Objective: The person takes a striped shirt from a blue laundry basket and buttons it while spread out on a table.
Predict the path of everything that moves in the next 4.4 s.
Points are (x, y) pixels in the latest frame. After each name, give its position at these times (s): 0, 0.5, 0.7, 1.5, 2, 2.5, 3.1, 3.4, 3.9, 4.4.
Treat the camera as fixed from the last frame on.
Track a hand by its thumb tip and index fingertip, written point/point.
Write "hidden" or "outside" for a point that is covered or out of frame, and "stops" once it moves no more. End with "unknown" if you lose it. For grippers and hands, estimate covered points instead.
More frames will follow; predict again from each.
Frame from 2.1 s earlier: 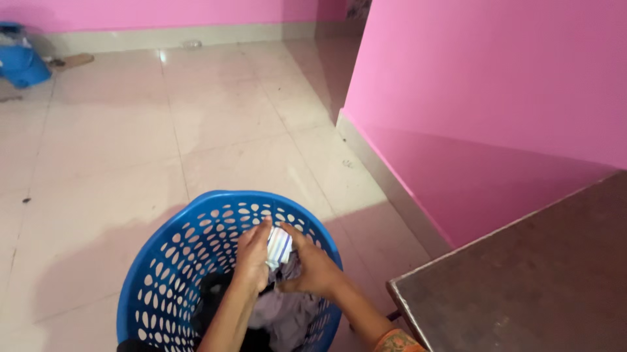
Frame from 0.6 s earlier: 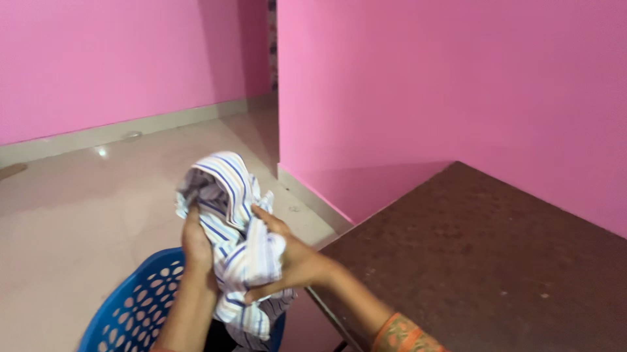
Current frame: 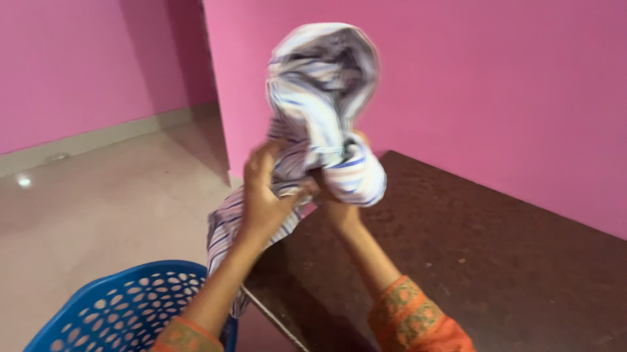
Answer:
striped shirt: (306, 147) (391, 220) (426, 237) (475, 248) (498, 266) (512, 260) (535, 284) (547, 292) (560, 284) (584, 299)
left hand: (318, 185)/(281, 137) (363, 245)/(373, 225) (431, 268)/(441, 251) (533, 269)/(527, 256) (555, 233)/(550, 227) (482, 192)/(472, 191) (534, 234)/(537, 222) (548, 242)/(569, 223) (415, 220)/(419, 189) (467, 189)/(461, 171)
right hand: (314, 179)/(324, 161) (455, 240)/(458, 233) (537, 268)/(565, 262) outside/(598, 348) (602, 269)/outside outside outside (608, 267)/(610, 248) outside outside

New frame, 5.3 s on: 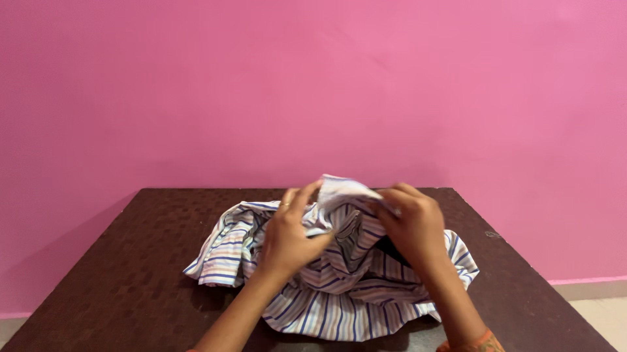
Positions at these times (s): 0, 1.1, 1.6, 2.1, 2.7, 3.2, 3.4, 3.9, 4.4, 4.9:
striped shirt: (338, 264) (330, 259) (333, 265) (325, 256) (335, 257) (338, 251) stops
left hand: (321, 227)/(317, 181) (219, 177)/(214, 169) (233, 199)/(223, 189) (226, 195)/(223, 194) (279, 201)/(265, 186) (320, 209)/(308, 189) (320, 211)/(309, 194) (323, 216)/(313, 195) (329, 213)/(318, 196) (329, 217)/(315, 205)
right hand: (369, 203)/(374, 196) (405, 229)/(402, 219) (367, 233)/(371, 209) (396, 183)/(390, 188) (363, 206)/(363, 207) (329, 215)/(332, 212) (330, 215)/(335, 220) (352, 210)/(350, 217) (347, 211)/(351, 208) (341, 220)/(346, 216)

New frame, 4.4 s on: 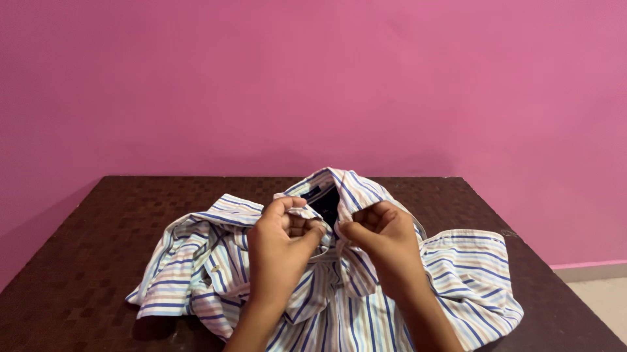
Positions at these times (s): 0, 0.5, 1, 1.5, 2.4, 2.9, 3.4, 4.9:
left hand: (322, 226)/(308, 204) (322, 229)/(305, 213) (322, 230)/(304, 219) (317, 228)/(300, 221) (317, 227)/(304, 212) (313, 223)/(293, 204) (313, 220)/(284, 201) (315, 230)/(297, 203)
right hand: (345, 224)/(350, 220) (336, 236)/(343, 230) (337, 233)/(346, 224) (333, 231)/(336, 221) (332, 235)/(344, 197) (322, 231)/(324, 222) (321, 229)/(325, 225) (331, 227)/(327, 231)

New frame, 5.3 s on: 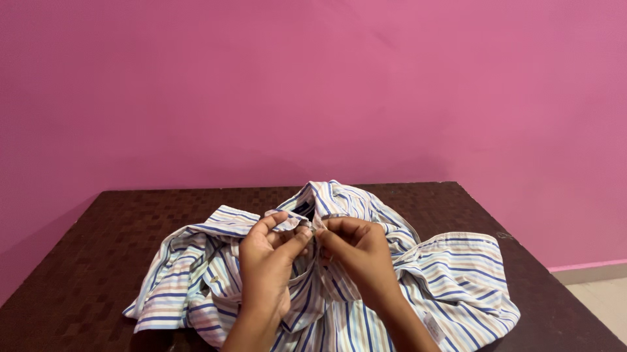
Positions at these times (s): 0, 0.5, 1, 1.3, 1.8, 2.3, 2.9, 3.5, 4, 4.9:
striped shirt: (319, 276) (319, 269) (317, 270) (318, 269) (317, 274) (316, 273) (316, 272) (318, 276) (332, 271) (340, 274)
left hand: (304, 230)/(289, 214) (307, 230)/(285, 204) (299, 227)/(279, 205) (302, 227)/(267, 200) (303, 231)/(281, 210) (311, 229)/(289, 216) (303, 225)/(279, 209) (307, 229)/(286, 206) (321, 264)/(315, 243) (342, 247)/(336, 240)
right hand: (322, 231)/(315, 236) (322, 231)/(320, 230) (312, 240)/(315, 234) (306, 238)/(319, 230) (305, 244)/(318, 236) (321, 236)/(330, 228) (321, 230)/(322, 227) (310, 256)/(328, 230) (372, 204)/(389, 195) (352, 208)/(352, 198)

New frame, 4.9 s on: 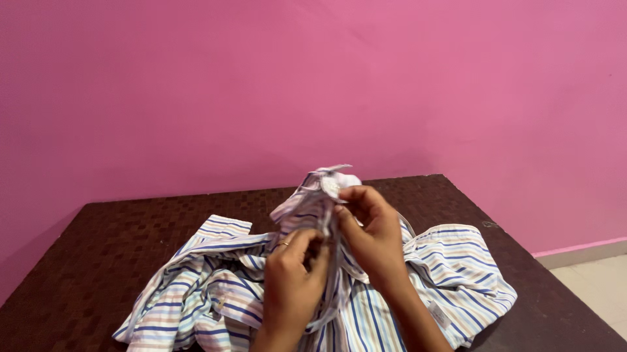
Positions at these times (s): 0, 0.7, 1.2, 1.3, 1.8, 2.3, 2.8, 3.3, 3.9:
striped shirt: (328, 274) (315, 273) (314, 274) (314, 274) (315, 276) (319, 277) (321, 282) (316, 292) (318, 293)
left hand: (329, 247)/(323, 240) (303, 248)/(294, 240) (297, 253)/(294, 244) (298, 253)/(294, 245) (296, 250)/(294, 245) (304, 249)/(301, 246) (323, 258)/(321, 252) (322, 263)/(321, 253) (321, 264)/(319, 262)
right hand: (337, 207)/(336, 197) (317, 255)/(316, 235) (316, 264)/(311, 241) (316, 256)/(316, 247) (315, 259)/(307, 236) (329, 237)/(334, 240) (334, 260)/(328, 259) (330, 274)/(335, 271) (333, 272)/(337, 271)

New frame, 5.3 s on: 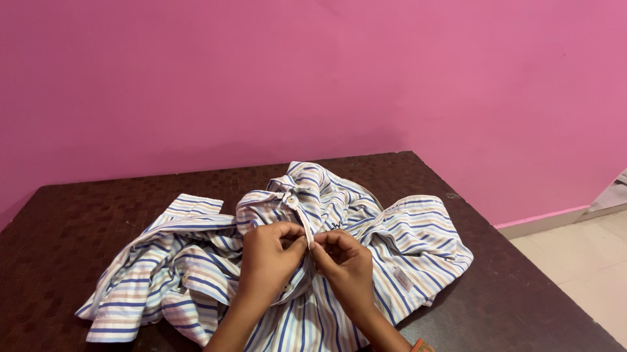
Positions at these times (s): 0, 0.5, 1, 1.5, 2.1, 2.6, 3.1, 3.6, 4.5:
left hand: (305, 239)/(304, 233) (310, 233)/(307, 231) (312, 232)/(312, 233) (313, 232)/(311, 232) (288, 215)/(288, 212) (261, 213)/(258, 208) (267, 245)/(271, 236) (286, 272)/(286, 259) (285, 250)/(281, 244)
right hand: (315, 246)/(314, 241) (314, 243)/(313, 236) (317, 242)/(317, 237) (319, 242)/(320, 238) (311, 248)/(319, 237) (300, 250)/(313, 238) (306, 242)/(311, 239) (299, 251)/(303, 249) (294, 243)/(296, 238)

